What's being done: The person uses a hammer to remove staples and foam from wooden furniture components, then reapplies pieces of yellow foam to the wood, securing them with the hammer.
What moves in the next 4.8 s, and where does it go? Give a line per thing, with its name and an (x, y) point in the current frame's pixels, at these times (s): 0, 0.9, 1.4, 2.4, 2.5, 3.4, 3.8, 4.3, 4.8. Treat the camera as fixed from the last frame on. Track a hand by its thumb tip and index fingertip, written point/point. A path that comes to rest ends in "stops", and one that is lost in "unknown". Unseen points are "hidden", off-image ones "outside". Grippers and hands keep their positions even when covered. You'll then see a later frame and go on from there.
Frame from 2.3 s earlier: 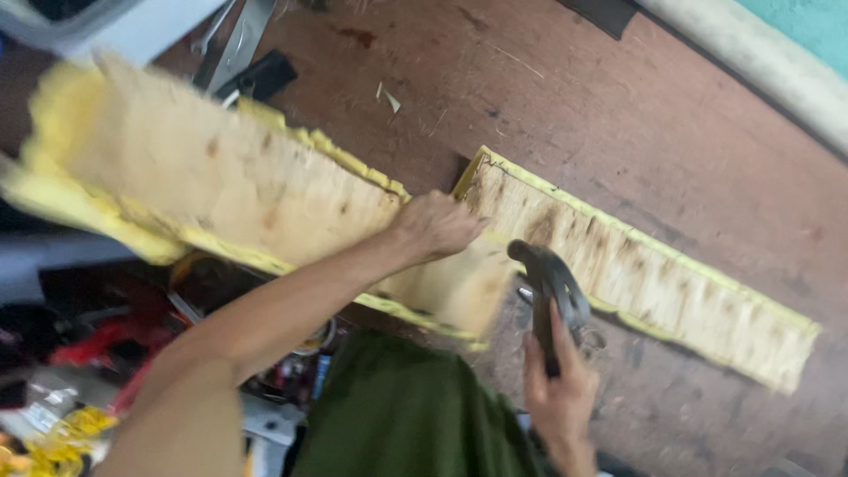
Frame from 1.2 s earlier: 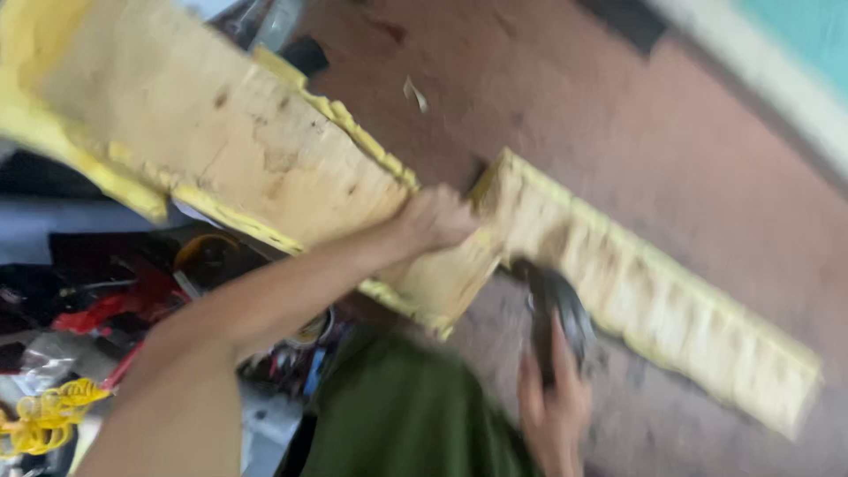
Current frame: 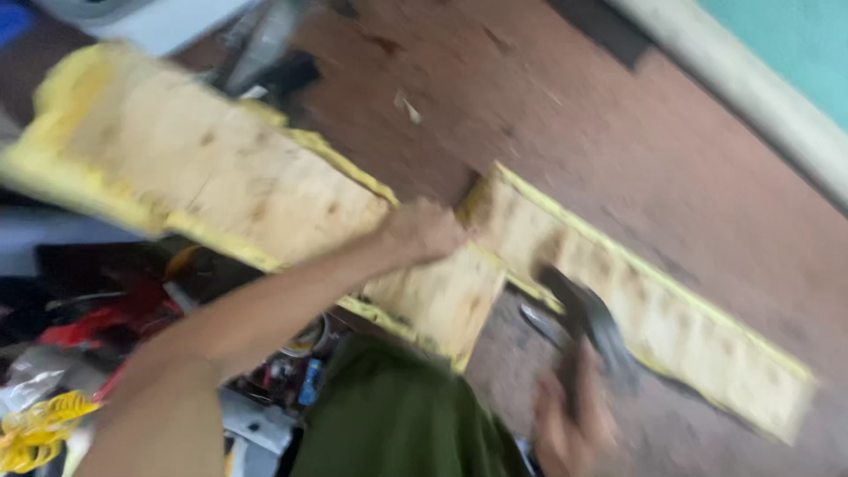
claw hammer with wooden handle: (578, 347) (638, 389) (656, 416) (646, 400) (636, 415) (551, 416) (478, 349) (459, 322) (393, 310)
plywood board with torn yellow foam: (272, 212) (310, 228) (298, 220) (409, 191) (420, 210) (395, 223) (382, 218) stops
left hand: (484, 220)/(451, 232) (470, 213)/(432, 238) (471, 202)/(434, 226) (504, 257)/(508, 244) (490, 277)/(493, 267) (391, 276)/(387, 262) (395, 274)/(394, 266) (396, 278)/(396, 274) (370, 250)/(377, 244)
right hand: (568, 384)/(586, 352) (562, 379)/(578, 359) (570, 370)/(581, 347) (617, 429)/(680, 409) (616, 430)/(677, 411) (541, 443)/(558, 395) (488, 379)/(464, 338) (456, 350)/(443, 308) (406, 326)/(390, 300)

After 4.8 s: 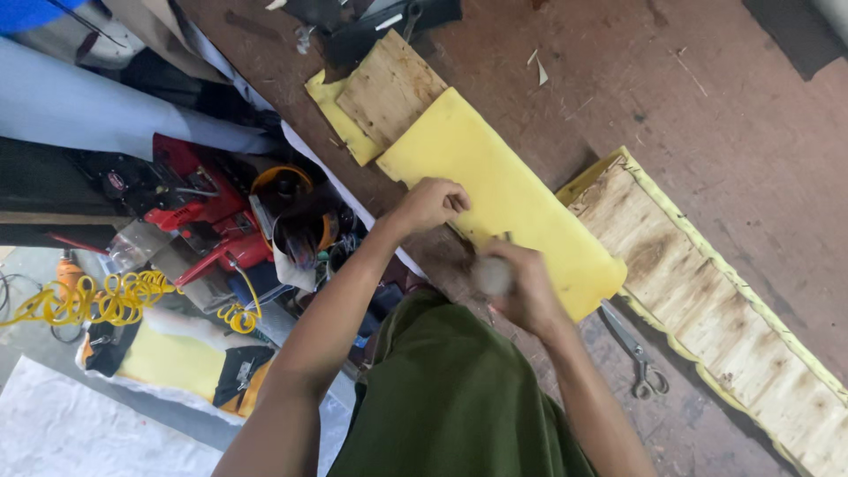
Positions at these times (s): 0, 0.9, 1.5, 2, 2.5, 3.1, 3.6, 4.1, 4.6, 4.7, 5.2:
claw hammer with wooden handle: (480, 272) (494, 292) (592, 379) (634, 414) (636, 418) (659, 420) (596, 348) (549, 338) (602, 356) (603, 357) (596, 364)
plywood board with torn yellow foam: (473, 179) (465, 174) (496, 179) (496, 179) (496, 179) (504, 195) (484, 201) (482, 185) (477, 196) (478, 194) (491, 192)
left hand: (456, 208)/(464, 203) (449, 211)/(457, 205) (511, 292)/(545, 298) (540, 233)/(543, 232) (553, 325)/(582, 314) (552, 294)/(578, 301) (547, 296)/(562, 281) (550, 294)/(564, 278) (550, 293)/(564, 277) (551, 293)/(566, 277) (551, 295)/(569, 283)
right hand: (488, 291)/(479, 261) (480, 327)/(480, 325) (582, 404)/(582, 402) (605, 408)/(616, 406) (615, 398)/(625, 399) (657, 405)/(671, 404) (580, 335)/(584, 336) (540, 370)/(515, 362) (616, 384)/(587, 378) (613, 388)/(583, 379) (593, 392)/(578, 392)

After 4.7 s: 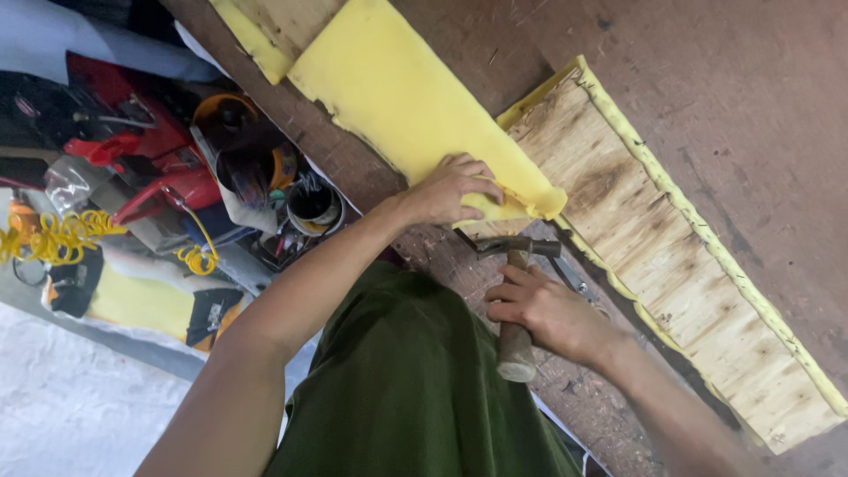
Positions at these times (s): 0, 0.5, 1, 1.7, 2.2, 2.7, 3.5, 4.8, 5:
claw hammer with wooden handle: (517, 291) (504, 298) (492, 280) (499, 277) (506, 279) (492, 277) (480, 289) (537, 231) (581, 245)
plywood board with torn yellow foam: (391, 99) (405, 95) (403, 93) (395, 93) (392, 87) (390, 89) (409, 98) (447, 89) (456, 78)
left hand: (480, 222)/(498, 203) (479, 223)/(499, 210) (479, 232)/(488, 212) (476, 226)/(489, 205) (476, 223)/(487, 205) (475, 222)/(486, 207) (460, 211)/(481, 196) (503, 209)/(498, 200) (504, 204)/(506, 182)
right hand: (523, 325)/(492, 315) (497, 328)/(478, 327) (459, 338)/(464, 323) (466, 321)/(477, 317) (479, 323)/(483, 323) (460, 317)/(469, 315) (462, 353)/(454, 338) (507, 228)/(514, 230) (622, 255)/(616, 263)

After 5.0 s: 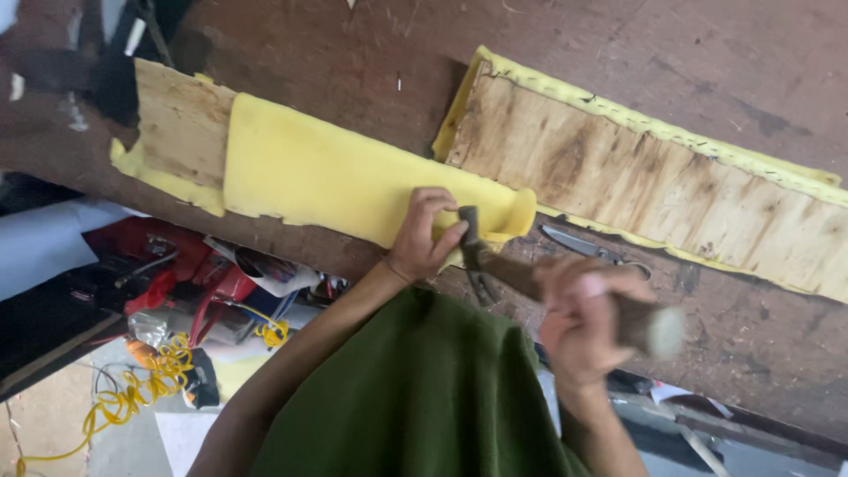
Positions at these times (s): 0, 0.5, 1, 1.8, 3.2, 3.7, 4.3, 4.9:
claw hammer with wooden handle: (537, 285) (559, 271) (563, 277) (662, 381) (493, 341) (430, 327) (487, 429) (475, 425)
plywood board with torn yellow foam: (325, 172) (324, 192) (328, 198) (328, 198) (338, 177) (337, 177) (351, 183) (351, 183)
left hand: (463, 223)/(452, 202) (463, 283)/(456, 271) (424, 188)/(433, 182) (475, 265)/(480, 257) (439, 248)/(463, 238) (438, 237)/(467, 239) (452, 338)/(512, 310) (536, 286)/(548, 273)
right hand: (584, 279)/(582, 289) (657, 250)/(643, 268) (662, 270)/(654, 279) (758, 412)/(745, 417) (483, 395)/(489, 390) (383, 392)/(365, 364) outside outside

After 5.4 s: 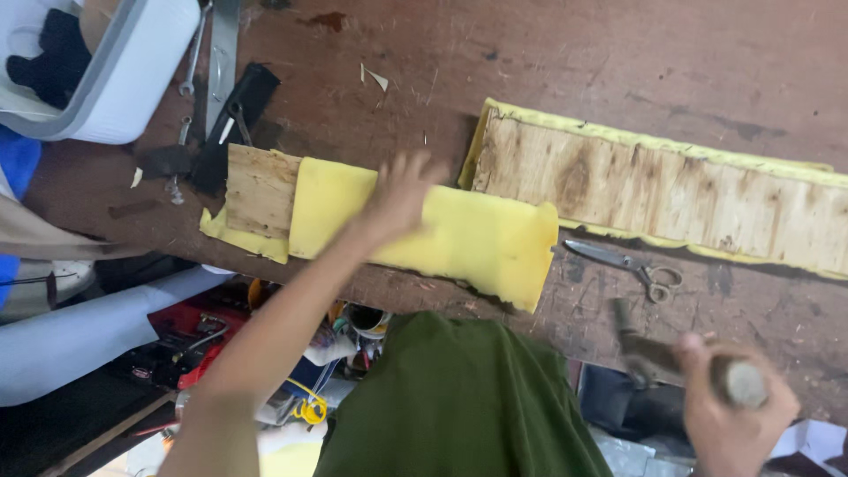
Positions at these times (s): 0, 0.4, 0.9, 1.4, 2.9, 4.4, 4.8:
claw hammer with wooden handle: (669, 359) (683, 310) (661, 329) (678, 344) stops
plywood board with torn yellow foam: (387, 223) (387, 223) (387, 223) (394, 250) (443, 262) (406, 213) (426, 191)
left hand: (426, 226)/(443, 169) (430, 267)/(443, 208) (429, 245)/(430, 183) (401, 261)/(412, 239) (402, 284)/(403, 277) (356, 249)/(354, 229) (380, 231)/(375, 208)
right hand: (693, 349)/(695, 363) (672, 285)/(692, 299) (585, 288)/(607, 263) (593, 281)/(600, 267) (593, 304)/(599, 272) (598, 289)/(594, 258) (595, 294)/(612, 245)

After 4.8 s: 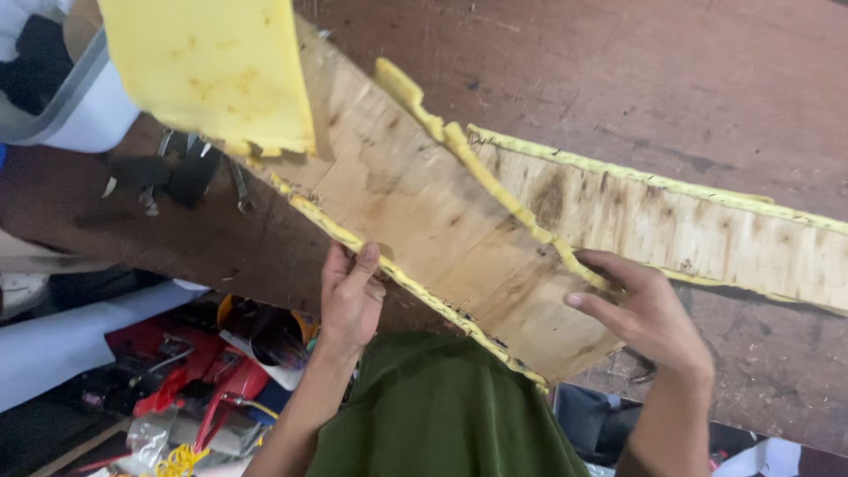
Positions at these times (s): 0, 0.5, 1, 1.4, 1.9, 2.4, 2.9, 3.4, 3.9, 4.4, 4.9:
plywood board with torn yellow foam: (411, 212) (530, 108) (586, 104) (605, 111) (718, 200) (767, 252) (742, 259) (667, 242) (607, 197) (598, 152) (576, 167)
left hand: (370, 247)/(364, 227) (451, 167)/(452, 130) (488, 129)/(495, 154) (491, 206)/(494, 159) (636, 286)/(634, 239) (672, 347)/(692, 301) (659, 349)/(675, 316) (632, 298)/(664, 260) (559, 209)/(572, 180) (506, 188)/(512, 146) (465, 236)/(469, 204)
right hand: (568, 297)/(579, 254) (585, 158)/(581, 176) (612, 170)/(593, 193) (632, 175)/(609, 180) (689, 187)/(663, 181) (704, 224)/(675, 196) (687, 221)/(654, 208) (641, 223)/(613, 195) (655, 201)/(640, 174) (629, 176)/(624, 167) (622, 175)/(611, 176)

